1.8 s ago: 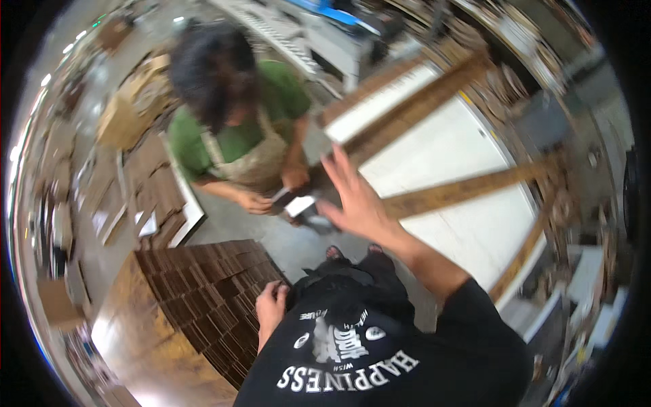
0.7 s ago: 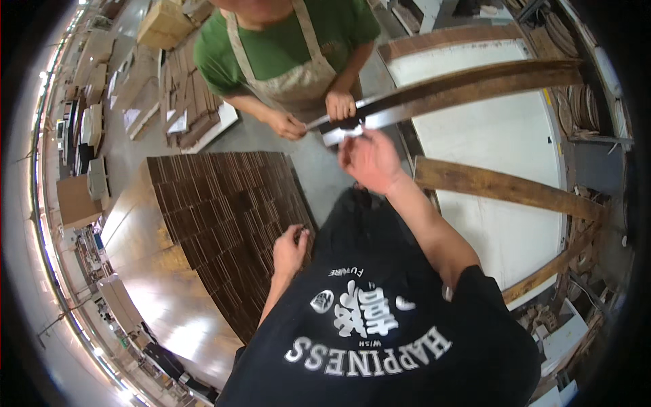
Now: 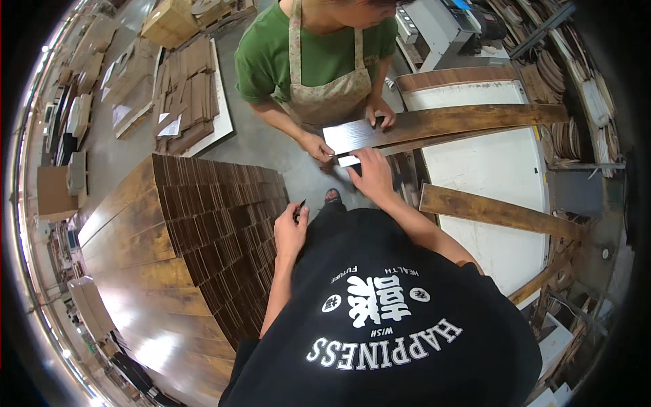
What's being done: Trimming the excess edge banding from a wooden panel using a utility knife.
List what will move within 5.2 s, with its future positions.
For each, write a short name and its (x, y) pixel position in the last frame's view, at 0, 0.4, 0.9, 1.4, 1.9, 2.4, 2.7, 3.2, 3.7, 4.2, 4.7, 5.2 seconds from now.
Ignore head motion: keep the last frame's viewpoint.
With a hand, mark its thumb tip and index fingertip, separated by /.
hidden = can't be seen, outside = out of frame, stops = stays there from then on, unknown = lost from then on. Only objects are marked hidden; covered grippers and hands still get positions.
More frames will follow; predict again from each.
long brown wood-grain panel: (505, 213) (505, 213) (505, 213) (505, 213) (505, 213) (505, 213) (505, 213) (504, 214) (509, 203) (524, 192) (508, 196) (505, 195)
utility knife with dark blade and blue handle: (298, 212) (288, 205) (297, 194) (321, 195) (333, 190) (364, 174) (392, 193) (401, 191) (440, 188) (451, 179) (484, 175) (486, 178)
left hand: (305, 209)/(299, 205) (294, 205)/(290, 201) (303, 195)/(299, 191) (330, 196)/(326, 188) (341, 192)/(334, 188) (380, 177)/(375, 179) (414, 191)/(406, 191) (418, 186)/(411, 191) (459, 189)/(449, 195) (457, 178)/(449, 190) (486, 172)/(474, 192) (490, 179)/(479, 189)
right hand: (351, 170)/(355, 155) (356, 176)/(358, 161) (375, 195)/(380, 187) (411, 221)/(412, 219) (412, 262)/(408, 262) (386, 300)/(390, 297) (406, 286)/(407, 286) (454, 250)/(466, 249) (464, 216)/(474, 175) (491, 207)/(503, 163) (492, 213)/(505, 168) (492, 215)/(505, 169)

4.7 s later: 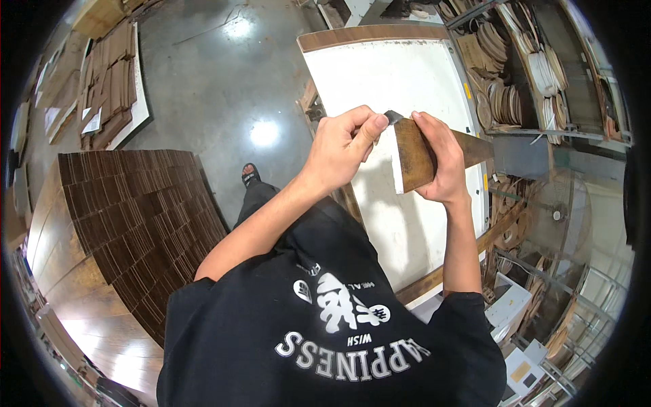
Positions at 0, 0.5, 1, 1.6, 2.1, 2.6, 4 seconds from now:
long brown wood-grain panel: (432, 154) (428, 153) (435, 158) (436, 160) (435, 161) (442, 160) (440, 164)
utility knife with dark blade and blue handle: (382, 121) (386, 123) (390, 124) (409, 198) (396, 125) (402, 129) (407, 179)
left hand: (384, 117)/(372, 144) (389, 124)/(380, 140) (395, 129)/(385, 143) (407, 183)/(397, 190) (404, 131)/(393, 144) (410, 137)/(396, 150) (417, 179)/(405, 182)
right hand: (404, 169)/(415, 112) (404, 171)/(415, 114) (412, 176)/(425, 117) (419, 178)/(429, 124) (417, 179)/(429, 125) (424, 176)/(437, 123) (424, 178)/(434, 128)

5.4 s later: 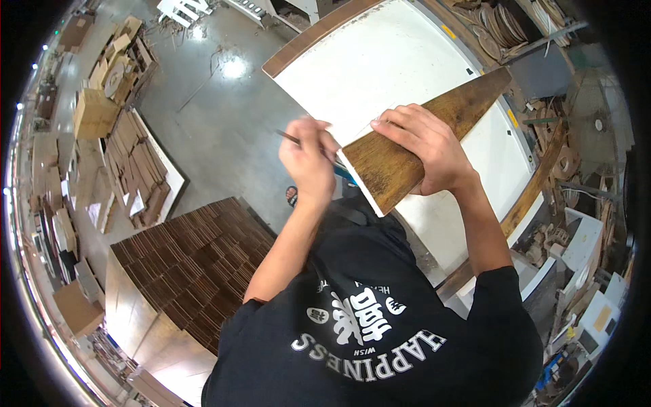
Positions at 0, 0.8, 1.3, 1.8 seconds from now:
long brown wood-grain panel: (451, 116) (474, 109) (350, 83) (248, 70)
utility knife with dark blade and blue handle: (317, 155) (386, 106) stops
left hand: (316, 118)/(328, 126) (332, 131)/(345, 130) (211, 166)/(220, 137) (140, 129)/(156, 114)
right hand: (395, 177)/(376, 122) (362, 187)/(344, 133) (248, 179)/(226, 116) (354, 63)/(365, 48)

